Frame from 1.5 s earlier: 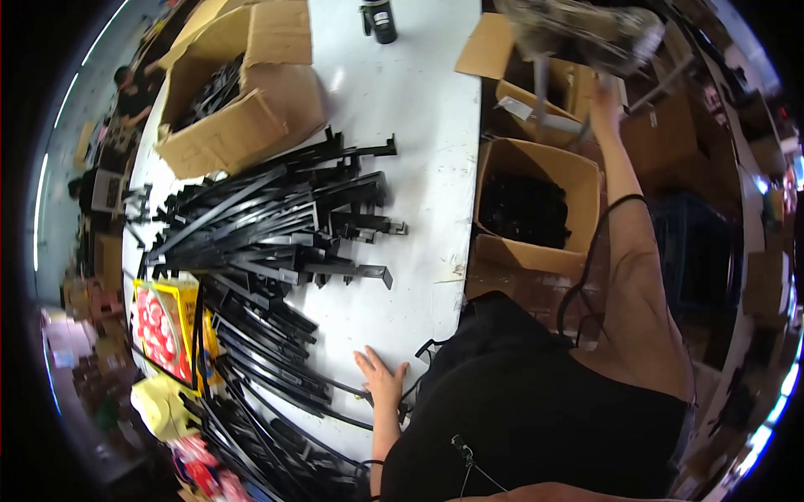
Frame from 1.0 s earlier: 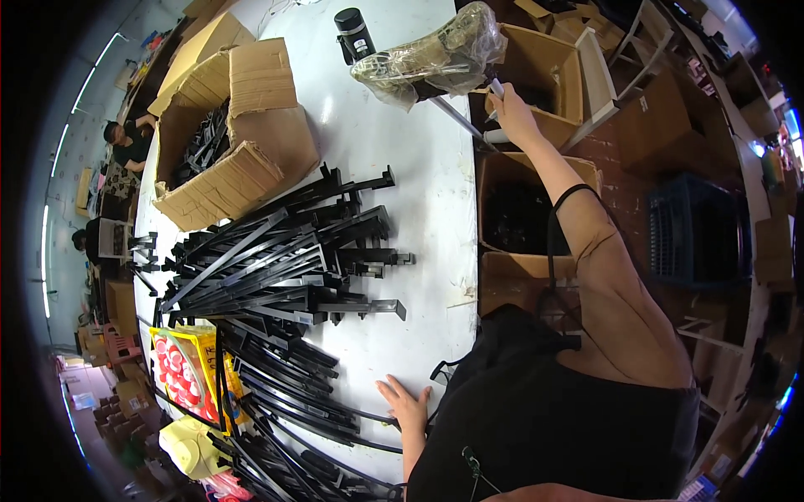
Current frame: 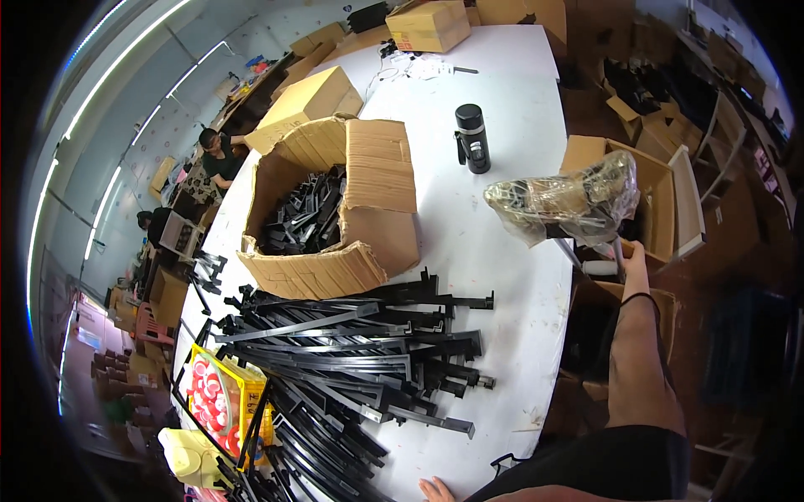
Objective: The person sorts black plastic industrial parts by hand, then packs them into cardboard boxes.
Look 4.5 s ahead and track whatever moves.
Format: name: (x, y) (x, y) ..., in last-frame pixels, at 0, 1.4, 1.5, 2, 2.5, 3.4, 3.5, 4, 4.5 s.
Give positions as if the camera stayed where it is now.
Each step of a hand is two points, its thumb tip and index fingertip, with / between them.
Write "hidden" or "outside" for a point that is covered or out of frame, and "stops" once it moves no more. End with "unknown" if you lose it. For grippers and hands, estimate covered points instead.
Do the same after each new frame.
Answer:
labelled cardboard box of long black strips: (628, 201) hidden hidden (641, 206) (707, 205) (721, 388) (727, 393) (683, 411) (665, 423)
left hand: (442, 489)/(430, 478) (537, 388)/(546, 366) (535, 386)/(544, 364) (536, 388)/(543, 367) (535, 382)/(540, 363) (667, 400)/(688, 372) (712, 392)/(734, 351) (652, 372)/(661, 343) (591, 437)/(602, 402)
right hand: (634, 237)/(623, 240) (633, 230)/(624, 234) (632, 230)/(622, 231) (645, 216)/(635, 236) (760, 262)/(734, 259) (696, 422)/(688, 410) (686, 430)/(677, 420) (681, 499)/(680, 475) (742, 406)/(748, 383)

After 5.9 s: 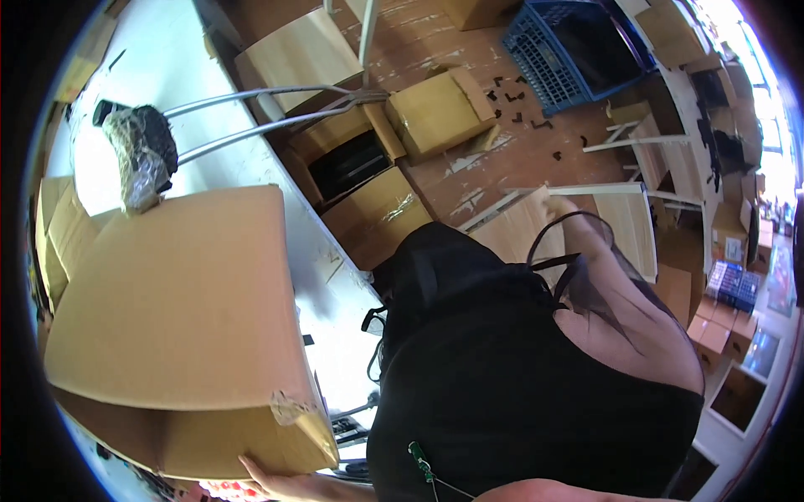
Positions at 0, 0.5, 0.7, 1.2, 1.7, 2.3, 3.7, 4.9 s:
labelled cardboard box of long black strips: (188, 326) (236, 329) (237, 325) (237, 346) (260, 386) (255, 358) (214, 363) (214, 363)
white-framed wooden chair: (565, 226) hidden hidden hidden hidden hidden (523, 210) (538, 185)
left hand: (241, 461)/(230, 457) (253, 446)/(238, 443) (256, 446)/(241, 444) (258, 443)/(244, 445) (284, 422)/(277, 419) (285, 436)/(279, 430) (362, 334)/(335, 338) (375, 353)/(354, 343)
right hand: (545, 178)/(541, 183) (363, 146)/(360, 146) (292, 131)/(289, 145) (234, 174)/(250, 191) (223, 245)/(234, 229) (218, 172)/(232, 181) (416, 278)/(419, 275) (466, 208)/(465, 204)

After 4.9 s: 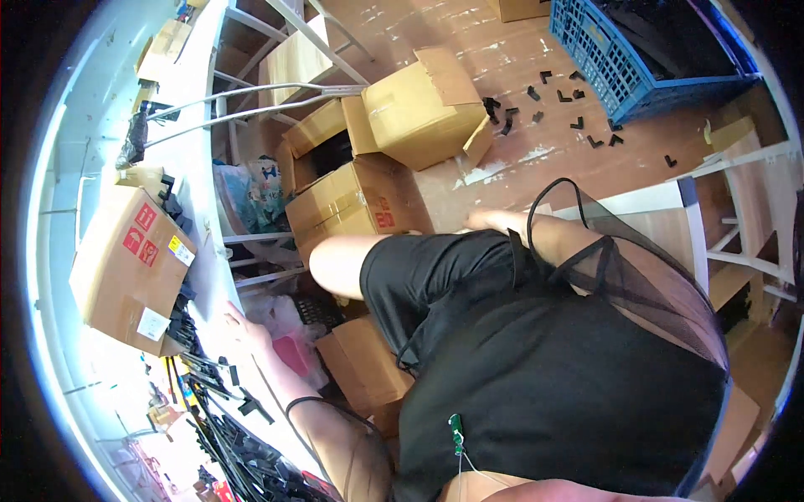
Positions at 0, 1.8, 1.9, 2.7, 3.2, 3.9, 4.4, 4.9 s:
cardboard box of black corner pieces: (425, 110) (439, 56) (437, 53) (455, 49) stops
pair of black plastic corner pieces: (587, 132) (587, 132) (587, 132) (587, 132) (587, 132) (604, 144) (554, 70) hidden
left hand: (248, 327)/(224, 303) (230, 282)/(207, 266) (229, 284)/(206, 269) (221, 281)/(201, 269) (384, 140)/(382, 120) (490, 142)/(495, 137) (491, 140)/(497, 135) (481, 139)/(490, 131)
right hand: (457, 226)/(466, 223) (430, 24)/(439, 19) (428, 25)/(436, 19) (504, 151)/(511, 140) (566, 168)/(585, 171) (586, 162)/(603, 150) (536, 95)/(543, 89) (507, 112)/(521, 99)

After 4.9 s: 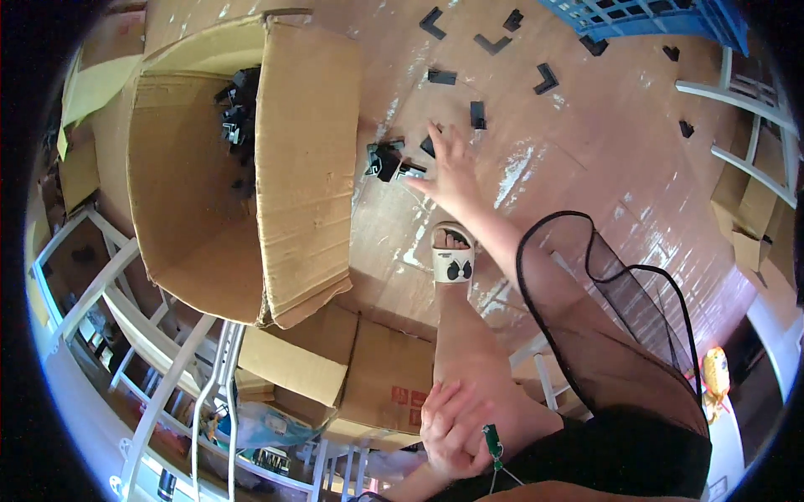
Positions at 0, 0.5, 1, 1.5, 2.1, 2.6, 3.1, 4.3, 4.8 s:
pair of black plastic corner pieces: (428, 148) (417, 137) hidden hidden hidden hidden hidden hidden hidden
bunch of black plastic corner pieces: (388, 162) (388, 162) (388, 162) (377, 165) (171, 235) hidden hidden hidden hidden
black plastic corner piece: (546, 79) (546, 79) (546, 79) (546, 79) (546, 79) (545, 75) (509, 72) hidden hidden
black plastic corner piece: (492, 45) (492, 45) (492, 45) (492, 45) (492, 45) (492, 45) (492, 45) (480, 19) (426, 44)
left hand: (489, 431)/(488, 404) (484, 434)/(485, 407) (481, 434)/(481, 410) (476, 438)/(477, 416) (472, 439)/(469, 416) (473, 439)/(468, 417) (487, 437)/(481, 415) (486, 440)/(476, 419) (491, 437)/(486, 413)
right hand: (419, 173)/(423, 132) (413, 139)/(426, 110) (404, 155)/(396, 114) (375, 165)/(375, 148) (226, 255)/(179, 166) (546, 75)/(548, 57) (507, 62)/(492, 33) (482, 36)/(480, 25) (437, 53)/(434, 49)

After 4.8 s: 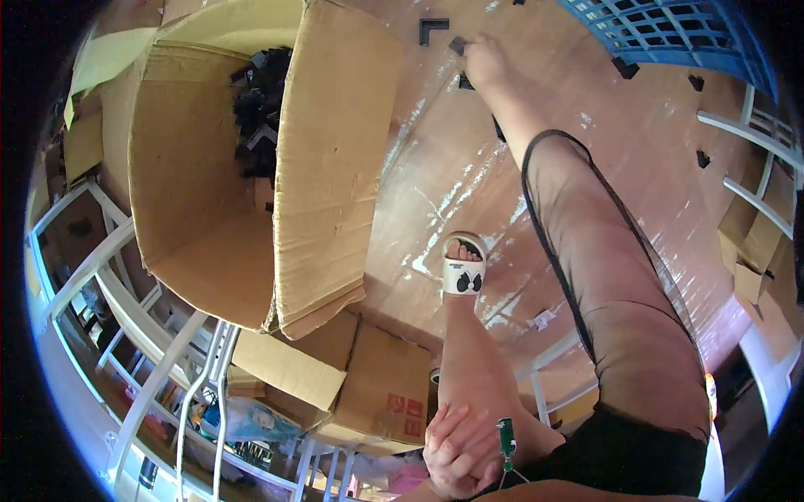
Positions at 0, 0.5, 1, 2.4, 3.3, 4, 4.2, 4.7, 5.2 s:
black plastic corner piece: (460, 46) (469, 56) (253, 113) hidden hidden hidden hidden hidden hidden
black plastic corner piece: (465, 82) (470, 83) (257, 179) hidden hidden hidden hidden hidden hidden
black plastic corner piece: (499, 129) (499, 129) (499, 129) (502, 176) hidden hidden hidden hidden hidden
black plastic corner piece: (431, 29) (431, 29) (431, 29) (431, 29) (450, 20) (183, 222) hidden hidden hidden
black plastic corner piece: outside outside outside outside outside outside outside outside (97, 276)
left hand: (497, 456)/(495, 433) (499, 458)/(495, 436) (487, 457)/(481, 442) (498, 460)/(495, 439) (487, 454)/(496, 433) (486, 448)/(492, 426) (481, 446)/(482, 421) (478, 440)/(486, 416) (482, 443)/(480, 424)
right hand: (469, 57)/(467, 53) (472, 81)/(467, 68) (275, 169)/(284, 116) (508, 137)/(516, 129) (431, 66)/(424, 43) (275, 70)/(273, 27) outside (505, 14)/(525, 4) (302, 174)/(291, 145)

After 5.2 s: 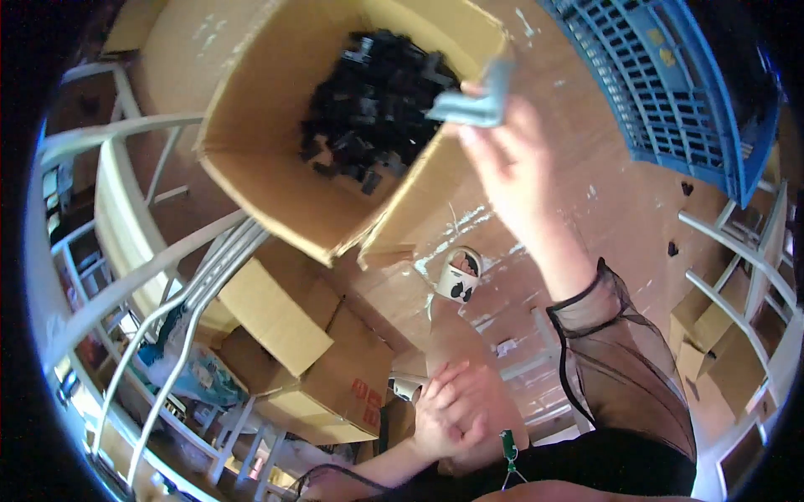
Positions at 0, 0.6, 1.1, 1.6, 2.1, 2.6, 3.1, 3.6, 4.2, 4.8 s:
cardboard box of black corner pieces: (358, 119) (389, 97) (450, 183) (464, 186) (474, 151) (470, 135) (418, 183) (320, 386) (383, 165) (400, 165)
left hand: (480, 416)/(484, 395) (452, 395)/(442, 373) (412, 445)/(386, 438) (385, 472)/(359, 470) outside outside outside outside outside (298, 266)/(260, 244)
right hand: (464, 146)/(467, 124) (442, 196)/(443, 189) (509, 286)/(500, 265) (511, 291)/(507, 269) (511, 239)/(494, 242) (501, 216)/(488, 213) (581, 312)/(563, 262) outside (441, 280)/(442, 251) (494, 218)/(503, 197)

